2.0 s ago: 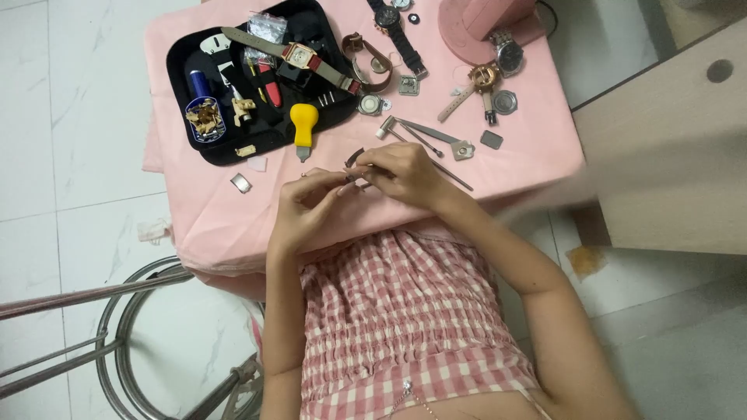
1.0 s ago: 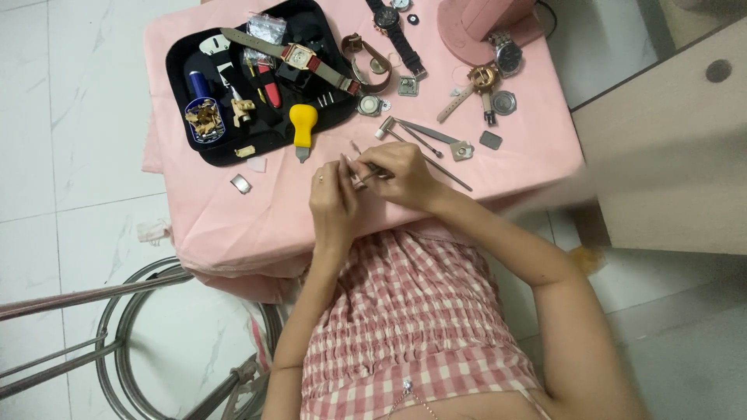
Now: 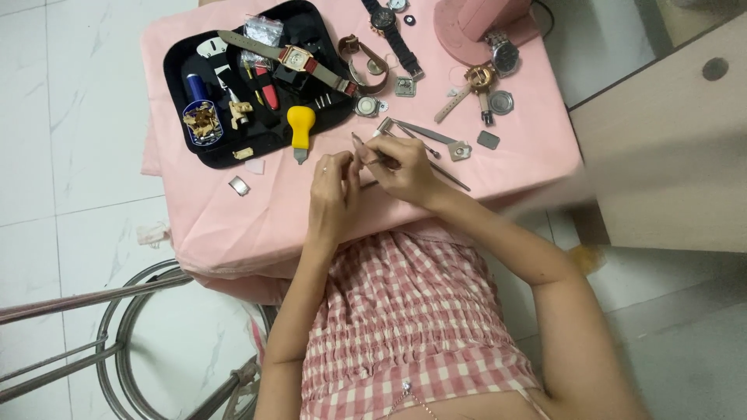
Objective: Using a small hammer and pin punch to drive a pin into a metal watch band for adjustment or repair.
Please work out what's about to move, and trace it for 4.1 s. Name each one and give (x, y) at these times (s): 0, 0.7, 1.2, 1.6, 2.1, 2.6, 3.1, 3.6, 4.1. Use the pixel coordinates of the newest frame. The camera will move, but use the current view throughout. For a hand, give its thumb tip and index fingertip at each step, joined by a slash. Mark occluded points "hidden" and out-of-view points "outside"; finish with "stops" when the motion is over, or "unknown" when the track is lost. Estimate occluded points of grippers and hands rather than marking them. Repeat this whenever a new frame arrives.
steel pin punch: (378, 155) (379, 160) (378, 165) (378, 166) (379, 166) (379, 162) (373, 157) (396, 177) (390, 188)
steel pin punch: (369, 186) (369, 186) (369, 186) (369, 186) (369, 186) (369, 186) (369, 186) (369, 184) (385, 174)
left hand: (353, 160)/(356, 160) (339, 159)/(356, 178) (342, 158)/(355, 167) (348, 161)/(357, 162) (348, 161)/(355, 162) (336, 161)/(353, 167) (334, 166)/(335, 165) (347, 165)/(344, 172) (346, 167)/(343, 170)
right hand: (358, 150)/(360, 163) (356, 158)/(360, 167) (355, 159)/(359, 168) (357, 158)/(361, 167) (355, 158)/(359, 168) (357, 155)/(361, 162) (355, 161)/(350, 133) (382, 176)/(380, 165) (377, 179)/(379, 160)

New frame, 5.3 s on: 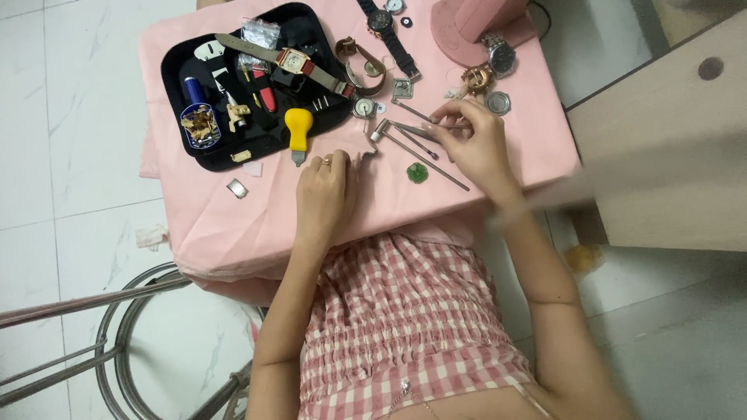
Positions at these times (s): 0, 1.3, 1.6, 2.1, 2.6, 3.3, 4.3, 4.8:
steel pin punch: (414, 112) (412, 125) (389, 181) (381, 179) (380, 180) (372, 191) stops
right hand: (428, 131)/(433, 118) (404, 113)/(398, 98) (388, 182)/(390, 178) (387, 182)/(382, 176) (385, 183)/(380, 175) (370, 201)/(369, 193) (376, 195)/(372, 189) (377, 195)/(374, 189)

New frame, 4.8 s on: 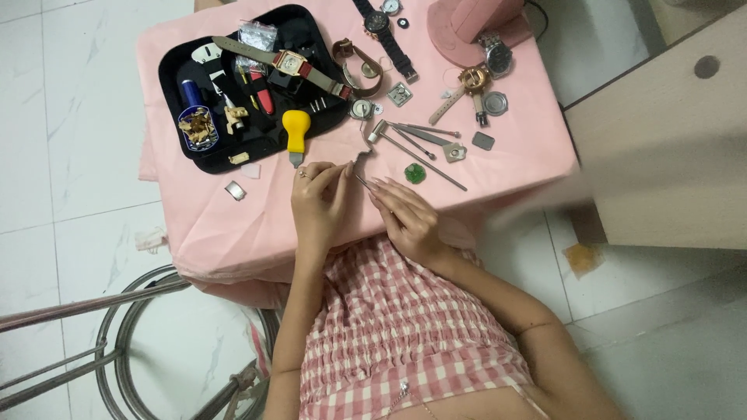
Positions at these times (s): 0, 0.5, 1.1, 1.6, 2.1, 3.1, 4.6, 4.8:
steel pin punch: (371, 189) (372, 189) (371, 190) (369, 204) (369, 201) (372, 163) (352, 150) (351, 148)
right hand: (374, 196)/(372, 190) (375, 194)/(375, 189) (370, 192)/(369, 184) (362, 204)/(360, 186) (370, 199)/(362, 187) (373, 162)/(366, 160) (355, 153)/(353, 154) (352, 151)/(353, 150)

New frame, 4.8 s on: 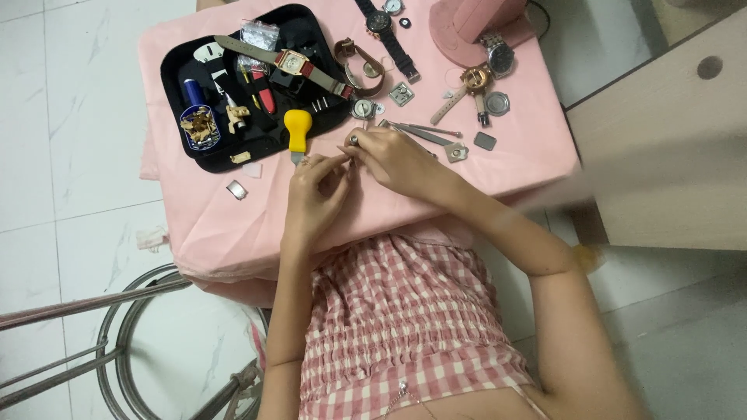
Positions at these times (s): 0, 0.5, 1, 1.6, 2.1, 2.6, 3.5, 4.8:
small watchmaker's hammer: hidden hidden hidden (418, 154) (418, 142) (396, 140) (387, 140) (387, 149)
left hand: (346, 178)/(350, 160) (352, 166)/(349, 134) (344, 159)/(347, 159) (349, 158)/(353, 155) (352, 158)/(356, 155) (350, 157)/(356, 155) (352, 156)/(360, 153) (347, 160)/(357, 159)
right hand: (354, 150)/(355, 149) (341, 151)/(342, 142) (342, 155)/(337, 135) (425, 168)/(438, 147) (445, 155)/(441, 141) (439, 144)/(431, 157) (431, 144)/(423, 156) (426, 152)/(422, 162)

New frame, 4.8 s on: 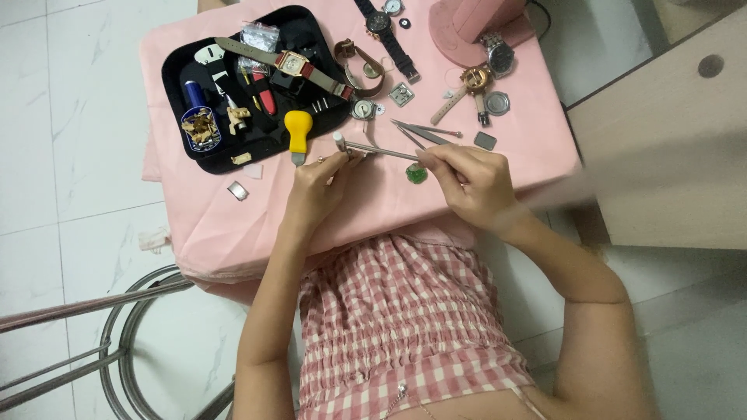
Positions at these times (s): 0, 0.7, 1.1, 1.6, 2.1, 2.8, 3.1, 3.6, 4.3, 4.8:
small watchmaker's hammer: (384, 150) (393, 151) (393, 149) (392, 150) (387, 158) (388, 155) (389, 156) (391, 153) (399, 150) (388, 158)
right hand: (424, 153)/(420, 163) (436, 154)/(433, 167) (434, 153)/(431, 164) (436, 155)/(431, 163) (429, 160)/(424, 168) (428, 160)/(426, 169) (428, 163)/(426, 169) (435, 159)/(432, 165) (442, 163)/(440, 164) (424, 162)/(425, 167)

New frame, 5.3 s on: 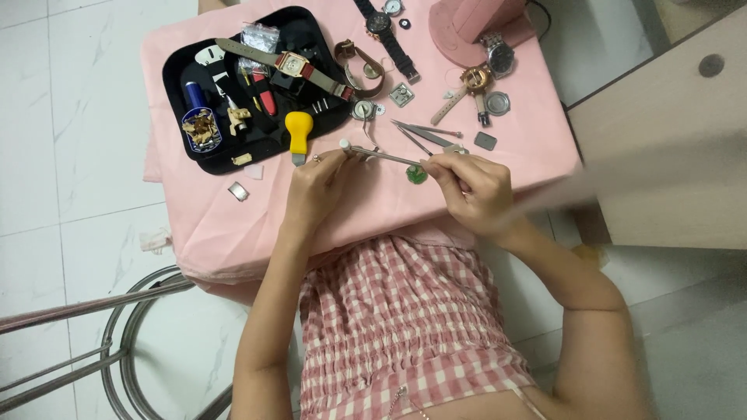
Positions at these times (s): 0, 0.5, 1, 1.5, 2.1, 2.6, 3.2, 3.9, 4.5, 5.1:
metal watch band: (370, 153) (360, 156) (356, 159) (350, 155) (343, 149) (332, 174) (334, 176) (337, 173) (339, 161) (357, 136)
small watchmaker's hammer: (389, 157) (403, 160) (406, 150) (419, 160) stops
steel pin punch: (349, 154) (331, 145) (331, 145) (346, 150) (376, 145) (352, 170) (353, 182) (353, 177) (358, 169) (375, 149)
left hand: (348, 159)/(354, 158) (343, 158)/(346, 146) (344, 161)/(348, 147) (352, 169)/(349, 156) (326, 153)/(320, 140) (313, 158)/(304, 147) (316, 157)/(305, 155) (321, 164)/(327, 167) (319, 162)/(314, 154) (338, 171)/(340, 165)
right hand: (429, 162)/(426, 168) (432, 166)/(432, 170) (417, 154)/(427, 149) (341, 148)/(340, 143) (383, 125)/(377, 132) (339, 180)/(338, 167) (340, 176)/(337, 174) (344, 174)/(339, 169) (346, 165)/(343, 160) (358, 142)/(360, 139)

